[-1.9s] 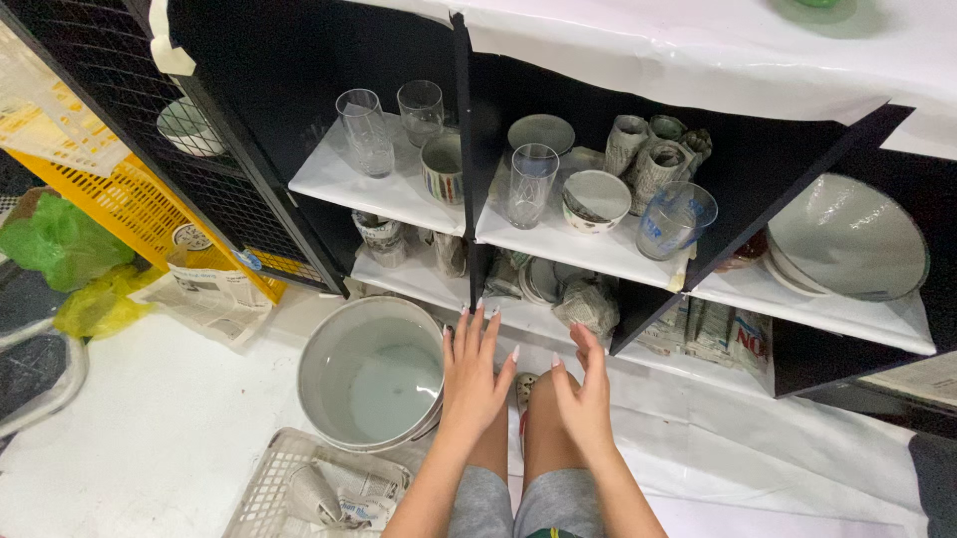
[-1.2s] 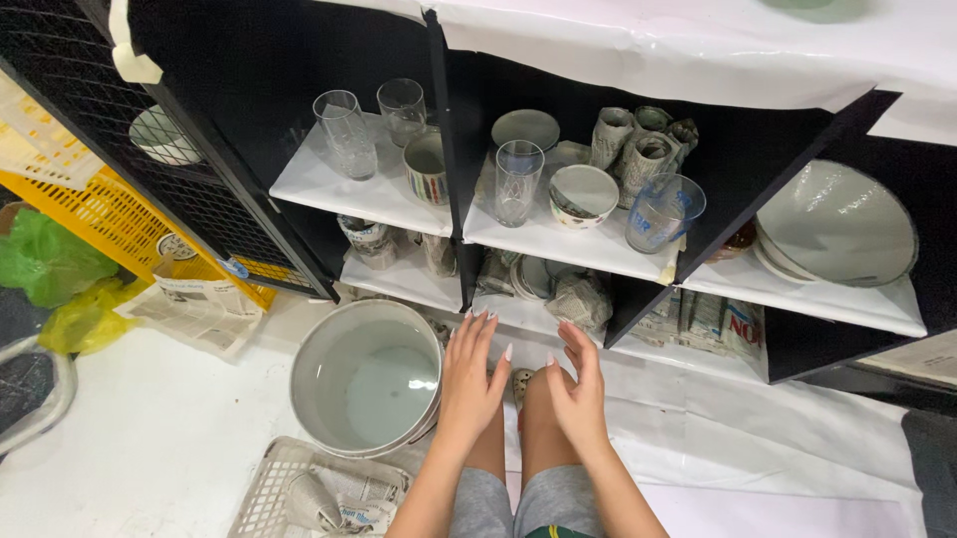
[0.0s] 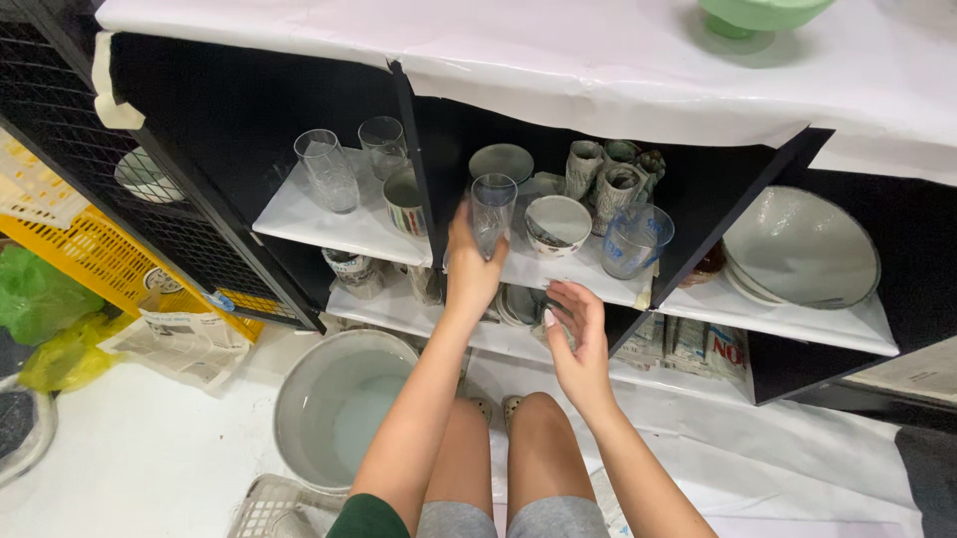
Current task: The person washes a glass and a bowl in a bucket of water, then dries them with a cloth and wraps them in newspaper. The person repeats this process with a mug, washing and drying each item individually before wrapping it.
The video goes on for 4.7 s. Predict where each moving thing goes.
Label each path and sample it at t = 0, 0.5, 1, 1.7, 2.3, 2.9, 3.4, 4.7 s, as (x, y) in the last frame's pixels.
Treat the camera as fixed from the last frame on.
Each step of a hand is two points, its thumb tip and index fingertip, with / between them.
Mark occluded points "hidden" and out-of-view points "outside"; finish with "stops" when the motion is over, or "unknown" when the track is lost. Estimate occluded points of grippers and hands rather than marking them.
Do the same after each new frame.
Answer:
clear patterned drinking glass: (492, 215) (496, 242) (500, 351) (458, 397) (383, 380) (399, 402) (355, 402) (373, 410)
left hand: (503, 237)/(464, 199) (513, 266)/(477, 228) (501, 386)/(477, 325) (462, 426)/(435, 367) (336, 406)/(327, 395) (340, 422)/(338, 413) (340, 397)/(334, 400) (338, 398)/(343, 400)
right hand: (552, 322)/(567, 283) (538, 326)/(549, 287) (494, 388)/(506, 336) (451, 418)/(464, 372) (375, 403)/(390, 376) (399, 425)/(394, 403) (354, 421)/(353, 395) (396, 401)/(377, 389)

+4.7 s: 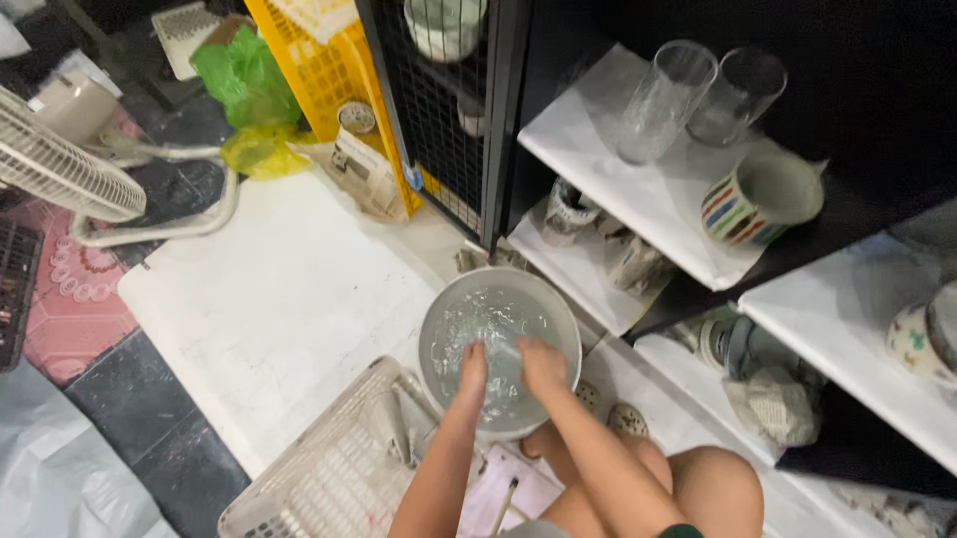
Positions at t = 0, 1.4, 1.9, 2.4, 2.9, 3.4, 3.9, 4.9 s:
clear patterned drinking glass: (505, 359) (502, 359) (496, 372) (486, 341) (474, 344) (478, 330) (484, 354) (518, 382)
left hand: (480, 331)/(478, 331) (476, 336)/(473, 336) (498, 345)/(504, 349) (497, 349)/(482, 346) (483, 356)/(482, 341) (488, 349)/(487, 312) (494, 364)/(502, 348) (525, 368)/(521, 345)
right hand: (531, 364)/(518, 341) (510, 372)/(518, 343) (489, 392)/(495, 364) (527, 363)/(527, 352) (524, 365)/(524, 347) (530, 366)/(543, 333) (563, 369)/(545, 345) (515, 420)/(519, 377)

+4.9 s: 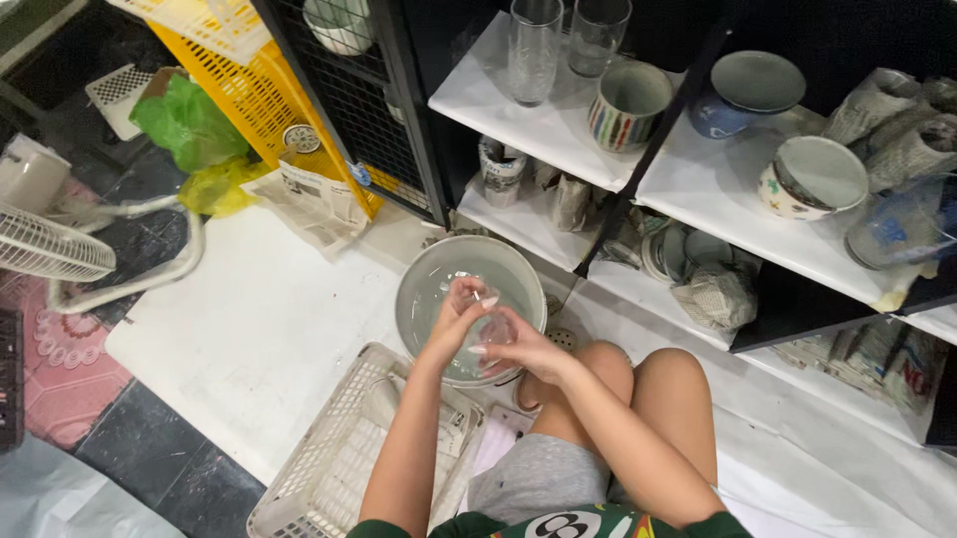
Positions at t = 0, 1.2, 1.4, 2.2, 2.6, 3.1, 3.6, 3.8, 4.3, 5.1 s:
clear patterned drinking glass: (484, 318) (471, 311) (462, 309) (492, 330) (473, 328) (588, 345) (721, 376) (721, 387) (709, 390) (702, 393)
newspaper sheet with red and blue headlines: (894, 363) (894, 363) (894, 363) (894, 363) (894, 363) (894, 363) (894, 363) (894, 363) (894, 363) (909, 388)
left hand: (487, 303)/(481, 287) (445, 303)/(456, 304) (439, 306)/(449, 305) (462, 306)/(492, 312) (455, 314)/(468, 300) (590, 318)/(591, 301) (744, 352)/(743, 340) (746, 363)/(743, 353) (736, 367)/(728, 358) (728, 368)/(717, 361)
right hand: (487, 349)/(486, 316) (503, 286)/(496, 267) (500, 295)/(504, 281) (497, 311)/(490, 310) (503, 334)/(494, 304) (698, 412)/(684, 363) (833, 409)/(856, 394) (828, 359)/(857, 347) (792, 340)/(797, 340) (840, 356)/(889, 346)

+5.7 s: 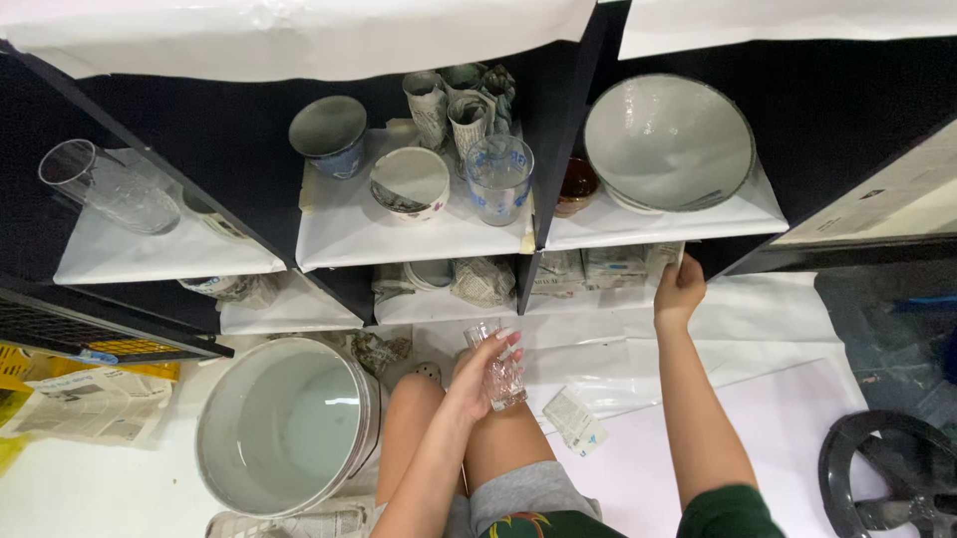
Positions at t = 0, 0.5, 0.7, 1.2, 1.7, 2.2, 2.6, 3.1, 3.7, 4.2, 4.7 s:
clear patterned drinking glass: (496, 366) (497, 373) (495, 387) (446, 440) (419, 505) (393, 517) outside (423, 499) (373, 483) (407, 440) (406, 446)
newspaper sheet with red and blue headlines: (658, 263) (628, 277) (576, 307) (489, 347) (430, 441) (458, 441) (467, 469) (489, 477) (453, 419) (440, 479) (407, 494)
left hand: (500, 338)/(508, 333) (500, 342)/(510, 331) (498, 357)/(512, 337) (460, 422)/(467, 381) (427, 487)/(435, 435) (401, 498)/(406, 449) (446, 526)/(432, 468) (459, 514)/(446, 449) (390, 474)/(370, 430) (423, 400)/(419, 397) (416, 416)/(400, 404)
right hand: (670, 262)/(674, 254) (646, 297)/(651, 290) (594, 339)/(608, 328) (509, 402)/(517, 352) (493, 424)/(477, 396) (524, 421)/(516, 404) (517, 414)/(541, 425) (548, 399)/(549, 415) (547, 376)/(558, 380) (511, 420)/(492, 364) (506, 457)/(477, 443)

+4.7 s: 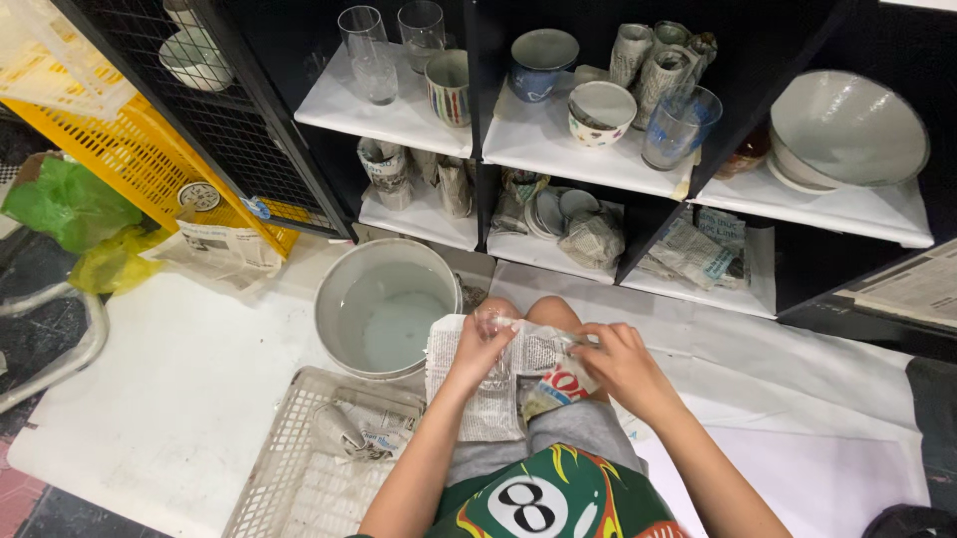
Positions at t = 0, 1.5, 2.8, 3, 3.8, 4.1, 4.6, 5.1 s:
clear patterned drinking glass: (493, 348) (540, 349) (522, 316) (519, 316) (500, 332) (501, 331) hidden hidden
newspaper sheet with red and blue headlines: (501, 374) (503, 349) (499, 318) (499, 330) (491, 339) (492, 345) (499, 337) (492, 323)
left hand: (512, 324)/(496, 314) (519, 316)/(521, 301) (461, 317)/(453, 320) (465, 327)/(458, 328) (490, 348)/(496, 309) (492, 347)/(495, 309) (490, 364)/(506, 335) (481, 361)/(479, 330)
right hand: (592, 377)/(573, 354) (540, 380)/(537, 350) (534, 337)/(533, 294) (519, 353)/(513, 309) (517, 349)/(510, 313) (556, 385)/(522, 357) (550, 360)/(552, 355) (530, 349)/(528, 321)

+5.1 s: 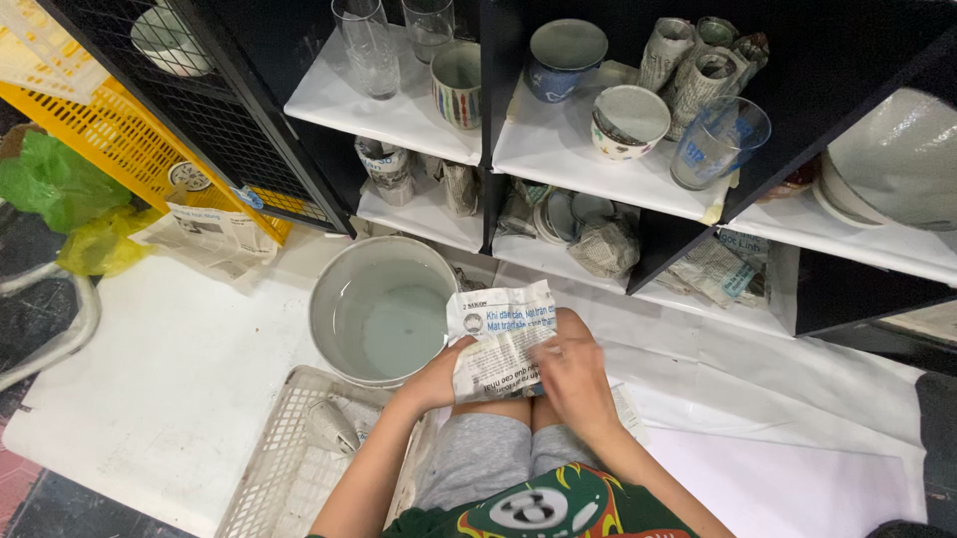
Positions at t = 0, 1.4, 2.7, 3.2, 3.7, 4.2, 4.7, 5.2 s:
newspaper sheet with red and blue headlines: (501, 342) (490, 334) (502, 319) (512, 308) (513, 312) (507, 314) (515, 312) (500, 295)
left hand: (488, 382)/(487, 346) (459, 335)/(434, 322) (479, 286)/(486, 291) (480, 298)/(462, 278) (489, 310)/(485, 305) (481, 286)/(476, 279) (493, 303)/(493, 299) (489, 334)/(472, 303)
right hand: (541, 372)/(541, 344) (513, 366)/(513, 324) (513, 350)/(523, 308) (515, 342)/(532, 303) (516, 346)/(533, 306) (515, 344)/(527, 303) (521, 339)/(533, 305) (510, 327)/(519, 297)

